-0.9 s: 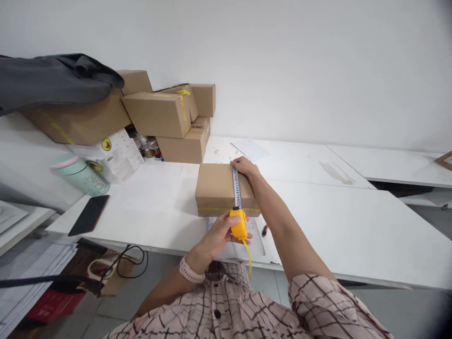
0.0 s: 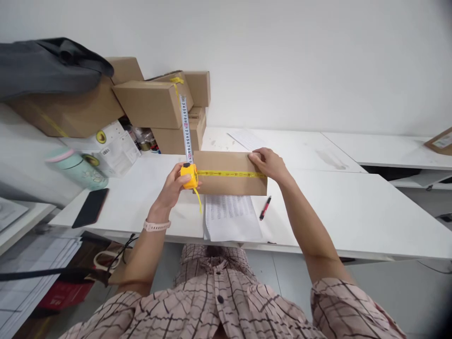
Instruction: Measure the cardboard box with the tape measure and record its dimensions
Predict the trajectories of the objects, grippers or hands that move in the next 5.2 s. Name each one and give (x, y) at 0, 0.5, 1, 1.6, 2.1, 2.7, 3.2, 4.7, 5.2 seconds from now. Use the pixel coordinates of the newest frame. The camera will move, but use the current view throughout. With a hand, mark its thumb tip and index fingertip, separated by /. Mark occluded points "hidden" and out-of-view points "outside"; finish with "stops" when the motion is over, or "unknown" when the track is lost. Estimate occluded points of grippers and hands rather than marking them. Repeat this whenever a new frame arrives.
cardboard box with yellow tape stripe: (230, 173) (228, 164) (226, 163) (227, 164) (227, 163) (231, 174) (227, 171) stops
yellow tape measure: (189, 176) (224, 206) (235, 220) (236, 220) (195, 202) (191, 201) (193, 194) (221, 156) (220, 158)
red and black pen: (265, 208) (265, 208) (265, 208) (265, 208) (265, 208) (265, 208) hidden (268, 206) (280, 213)
left hand: (193, 175)/(191, 166) (228, 207)/(224, 194) (241, 221)/(237, 211) (241, 225)/(236, 211) (200, 203)/(193, 190) (193, 201)/(191, 189) (196, 195)/(191, 186) (227, 161)/(224, 148) (220, 224)/(219, 221)
right hand: (250, 153)/(252, 153) (246, 142)/(243, 150) (240, 140)/(243, 150) (239, 139)/(243, 150) (241, 140)/(243, 148) (262, 158)/(265, 152) (254, 175)/(258, 173) (261, 205)/(270, 199) (284, 212)/(279, 208)

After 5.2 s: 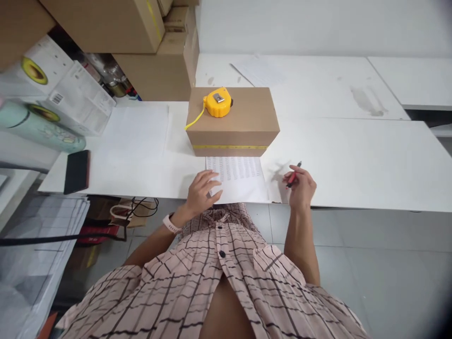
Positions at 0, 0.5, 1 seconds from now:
red and black pen: (293, 175) (255, 186) (238, 188)
left hand: (221, 189)/(220, 185) (215, 204)/(212, 199) (216, 204)/(213, 199)
right hand: (296, 172)/(289, 168) (246, 186)/(249, 187) (234, 188)/(231, 181)

